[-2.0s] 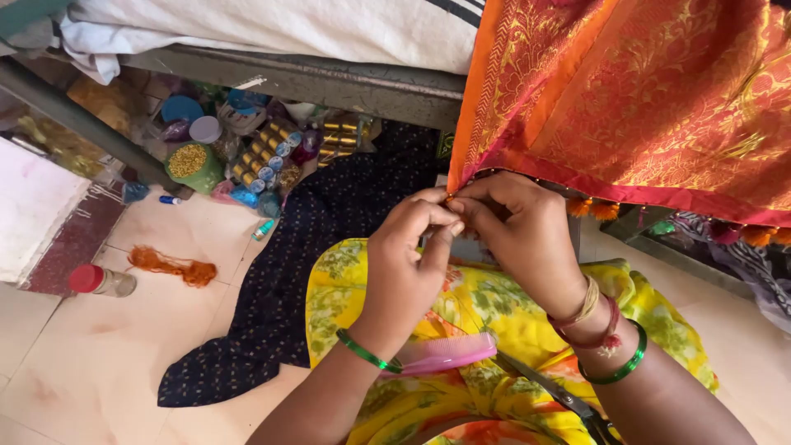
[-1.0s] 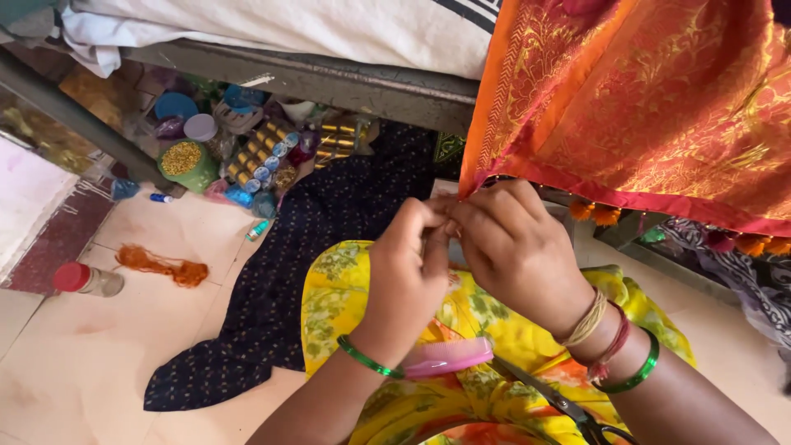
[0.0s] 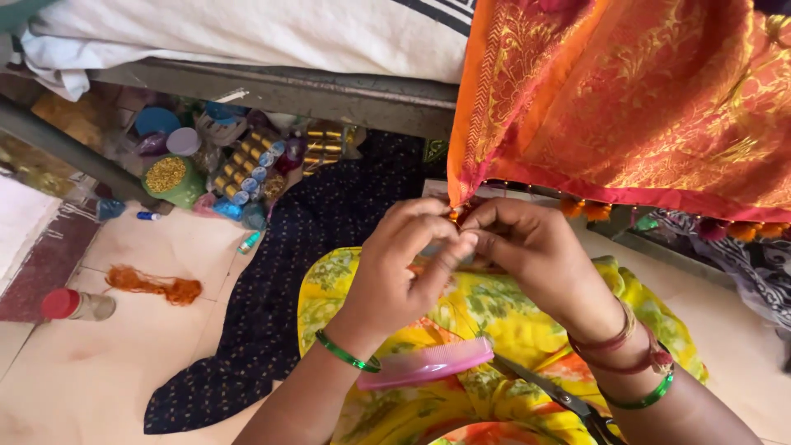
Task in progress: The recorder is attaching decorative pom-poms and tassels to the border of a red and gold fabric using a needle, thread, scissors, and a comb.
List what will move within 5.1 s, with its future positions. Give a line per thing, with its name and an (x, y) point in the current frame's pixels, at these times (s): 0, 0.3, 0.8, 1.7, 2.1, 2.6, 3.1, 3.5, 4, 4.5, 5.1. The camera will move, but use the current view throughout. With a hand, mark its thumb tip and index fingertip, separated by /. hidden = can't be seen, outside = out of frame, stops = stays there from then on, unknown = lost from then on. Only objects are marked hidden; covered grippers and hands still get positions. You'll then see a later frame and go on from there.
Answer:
black-handled scissors: (562, 397) (562, 397) (562, 397) (562, 397) (562, 397) (562, 397) (562, 397) (560, 402) (559, 404) (537, 350) (502, 262)
red and gold fabric: (624, 105) (618, 104) (613, 98) (605, 102) (605, 105) (617, 105) (582, 135) stops
orange tassel: (457, 218) (456, 241) (450, 224) (455, 231) (464, 232) (461, 229) (443, 224) (434, 209) (423, 188) (422, 167) (413, 175)
left hand: (467, 244)/(453, 234) (425, 221)/(433, 208) (426, 192)/(419, 197) (444, 212)/(441, 211) (450, 225)/(441, 217) (433, 213)/(422, 213) (421, 229)/(412, 236) (419, 230)/(417, 229) (410, 178)/(402, 181) (403, 186)/(395, 191) (389, 187)/(383, 195)
right hand: (472, 238)/(464, 234) (479, 233)/(477, 225) (491, 225)/(461, 212) (461, 213)/(452, 197) (480, 214)/(467, 200) (487, 212)/(493, 210) (474, 233)/(477, 230) (470, 320)/(463, 313) outside/(581, 419) unknown

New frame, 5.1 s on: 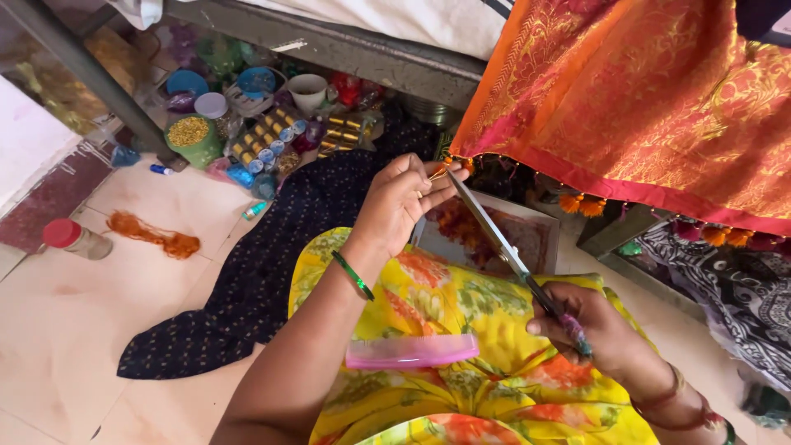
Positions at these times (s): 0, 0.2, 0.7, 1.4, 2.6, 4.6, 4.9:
black-handled scissors: (517, 266) (538, 271) (558, 250) (503, 206) (533, 400) stops
red and gold fabric: (637, 99) (637, 99) (637, 99) (637, 99) (637, 99) (655, 151) (670, 161)
orange tassel: (442, 171) (451, 172) (454, 184) (458, 175) (425, 159) (437, 176) (417, 171)
left hand: (425, 175)/(419, 181) (446, 152)/(449, 145) (453, 180)/(459, 178) (449, 187)/(449, 181) (493, 237)/(485, 219) (448, 165)/(459, 160) (439, 171)/(443, 159)
right hand: (530, 328)/(545, 331) (557, 336)/(572, 333) (559, 309)/(605, 301) (523, 263)/(552, 239) (527, 271)/(523, 270) outside outside

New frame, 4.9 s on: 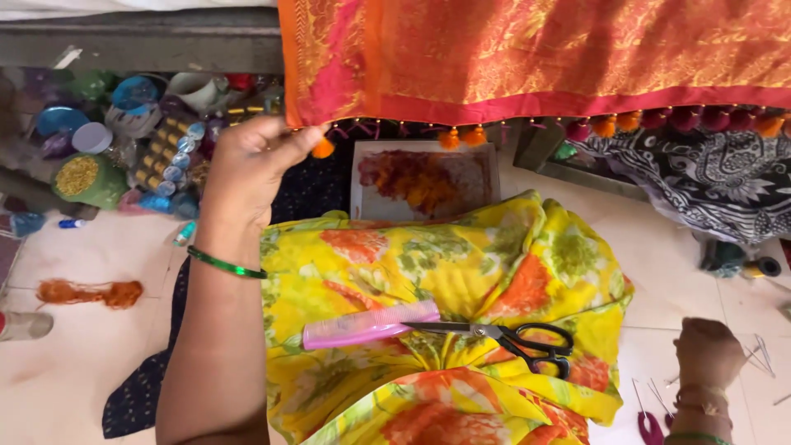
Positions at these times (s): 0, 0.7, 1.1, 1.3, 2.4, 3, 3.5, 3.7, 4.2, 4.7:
pink comb: (371, 325) (371, 325) (371, 325) (371, 325) (371, 325) (325, 350) (621, 295) (770, 370) (609, 257) (652, 241)
magenta thread bundle: hidden outside outside (719, 432) hidden (349, 244) (472, 274) (502, 273) (563, 272) (559, 265)
orange tassel: (309, 141) (301, 123) (296, 112) stops
left hand: (320, 136)/(323, 121) (484, 232)/(492, 227) (481, 246)/(488, 243) (488, 234)/(490, 238) (458, 239)/(462, 221) (351, 182)/(350, 172) (565, 209)/(568, 202) (781, 249)/(780, 237) (511, 287)/(507, 290) (490, 281)/(483, 284)
right hand: (692, 322)/(686, 328) (702, 408)/(695, 396) (649, 404)/(667, 387) (763, 415)/(769, 415) (463, 224)/(458, 211) (370, 336)/(361, 326) (619, 326)/(615, 309) (707, 367)/(753, 362) (637, 295)/(646, 291) (654, 287)/(655, 283)

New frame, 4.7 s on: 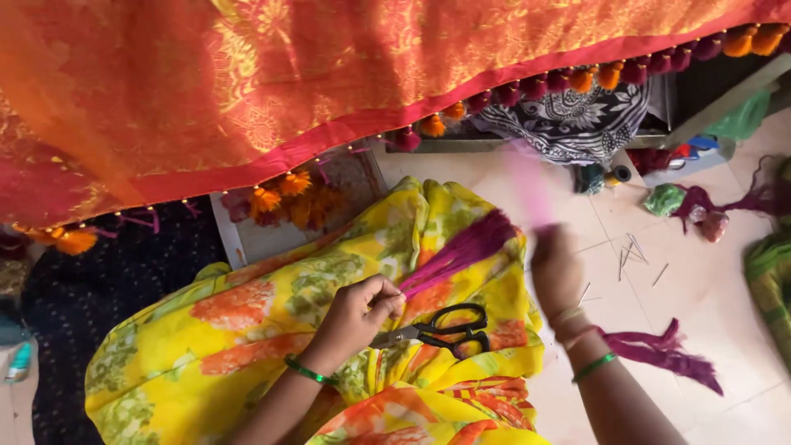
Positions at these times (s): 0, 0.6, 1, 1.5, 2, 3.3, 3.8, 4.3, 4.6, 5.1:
pink comb: (529, 192) (472, 221) (526, 198) (469, 234) (506, 216) (462, 254) (537, 227) (406, 335) (402, 319) (402, 319)
magenta thread bundle: (457, 253) (436, 260) (441, 263) (434, 268) (435, 266) (432, 273) (414, 269) (239, 271) (315, 278) (544, 156)
left hand: (399, 298)/(394, 303) (375, 299)/(370, 300) (371, 309)/(366, 314) (367, 314)/(366, 315) (365, 313)/(361, 315) (358, 314)/(354, 320) (326, 311)/(324, 317) (361, 310)/(351, 305) (428, 286)/(412, 270) (376, 235)/(367, 245)
right hand: (542, 237)/(542, 232) (501, 259)/(509, 254) (534, 237)/(539, 235) (504, 273)/(504, 267) (527, 264)/(526, 255) (510, 285)/(501, 269) (542, 262)/(538, 260) (453, 309)/(438, 284) (429, 249)/(413, 246) (699, 68)/(651, 93)

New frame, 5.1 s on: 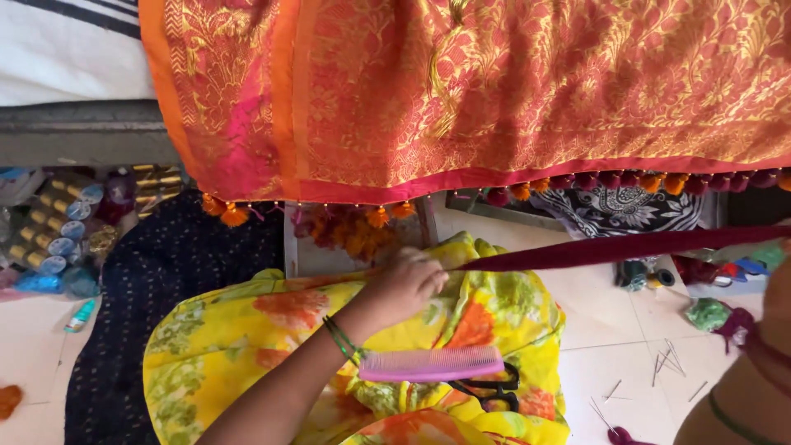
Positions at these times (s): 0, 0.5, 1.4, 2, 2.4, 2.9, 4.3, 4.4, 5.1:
red and gold fabric: (451, 93) (470, 91) (502, 89) (502, 93) (509, 87) (507, 96) (556, 85) (542, 92) (518, 86)
magenta thread bundle: (618, 250) (545, 261) (508, 255) (508, 257) (512, 252) (519, 244) (493, 258) (494, 262) (499, 293)
metal needle: hidden hidden hidden hidden hidden (541, 235) (558, 219) (550, 224) (568, 231)
left hand: (443, 279)/(431, 286) (479, 204)/(485, 199) (498, 247)/(503, 243) (498, 245)/(508, 241) (498, 253)/(502, 247) (489, 248)/(504, 228) (533, 242)/(538, 240) (522, 224)/(536, 228) (528, 239)/(545, 249)
right hand: (786, 214)/(736, 223) (601, 232)/(600, 215) (539, 236)/(525, 224) (540, 235)/(525, 224) (517, 254)/(506, 236) (570, 235)/(568, 221) (589, 198)/(604, 196) (584, 214)/(592, 216) (609, 221)/(622, 225)

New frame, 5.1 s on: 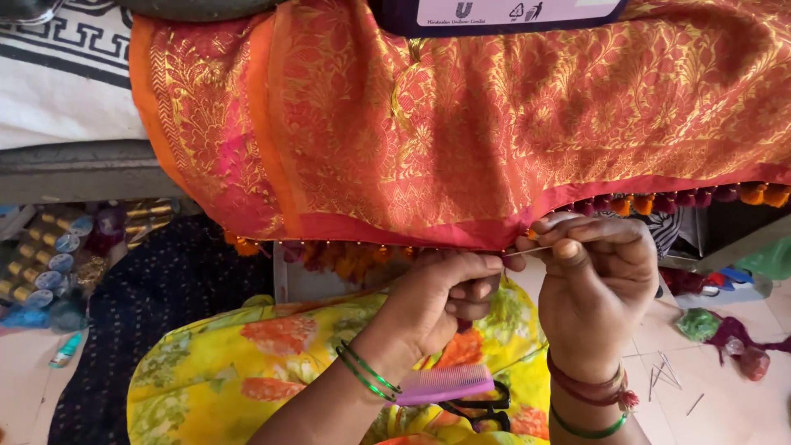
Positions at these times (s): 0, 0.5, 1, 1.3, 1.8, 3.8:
magenta thread bundle: (466, 315) (496, 270) (494, 259) (491, 256) (501, 280) (627, 338)
left hand: (492, 260)/(509, 269) (499, 290)/(510, 278) (484, 282)/(488, 271) (495, 268)/(490, 259) (483, 280)/(477, 270) (473, 274)/(482, 266)
right hand: (566, 240)/(578, 243) (564, 251)/(580, 254) (547, 253)/(566, 260) (531, 258)/(559, 261) (527, 319)/(534, 334) unknown

